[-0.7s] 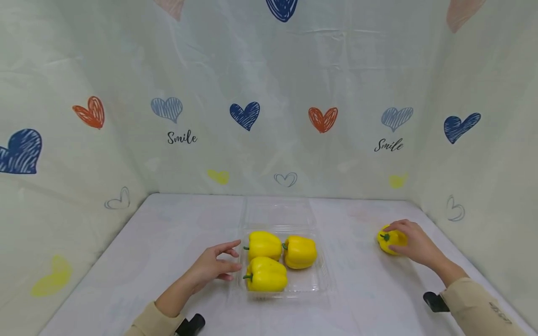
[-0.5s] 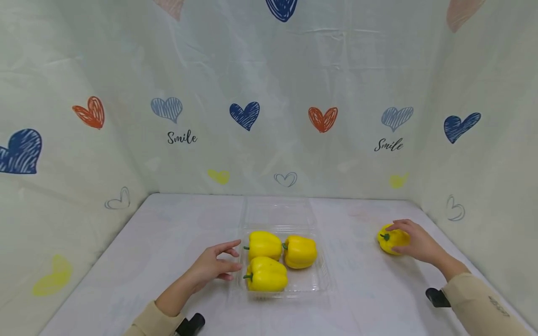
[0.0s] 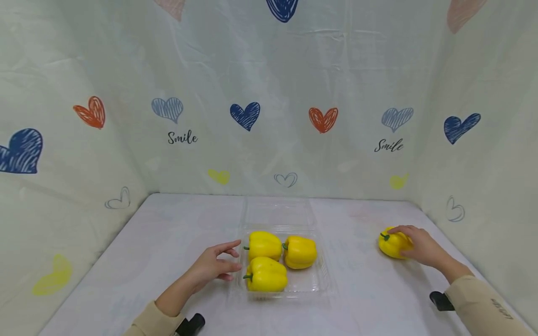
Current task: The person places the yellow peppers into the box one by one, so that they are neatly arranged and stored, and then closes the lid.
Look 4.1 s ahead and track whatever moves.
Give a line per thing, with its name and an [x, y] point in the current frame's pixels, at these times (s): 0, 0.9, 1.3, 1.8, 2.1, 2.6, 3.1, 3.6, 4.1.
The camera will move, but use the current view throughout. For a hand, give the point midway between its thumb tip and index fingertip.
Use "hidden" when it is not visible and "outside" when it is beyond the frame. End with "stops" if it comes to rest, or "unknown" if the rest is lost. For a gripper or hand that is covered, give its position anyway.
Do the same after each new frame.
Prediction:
yellow bell pepper: [395, 243] [381, 256] [371, 256] [355, 255] [343, 256] [322, 262] [309, 274] stops
right hand: [395, 247] [381, 260] [370, 262] [355, 262] [342, 263] [319, 268] [301, 276] [300, 284] [303, 279]

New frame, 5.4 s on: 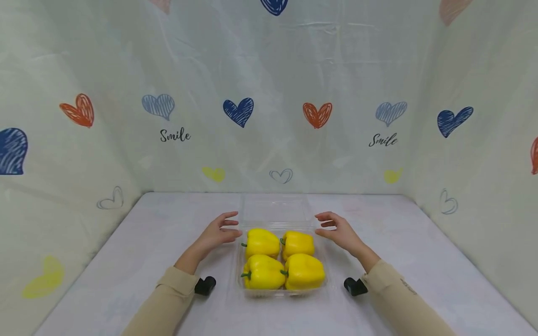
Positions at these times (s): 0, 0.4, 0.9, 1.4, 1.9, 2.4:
clear plastic hinged box lid: [276, 209] [276, 207] [278, 192] [281, 206] [283, 237] hidden
left hand: [235, 224] [235, 222] [237, 223] [233, 222] [229, 237] unknown
right hand: [314, 225] [312, 223] [314, 218] [320, 227] [326, 244] unknown

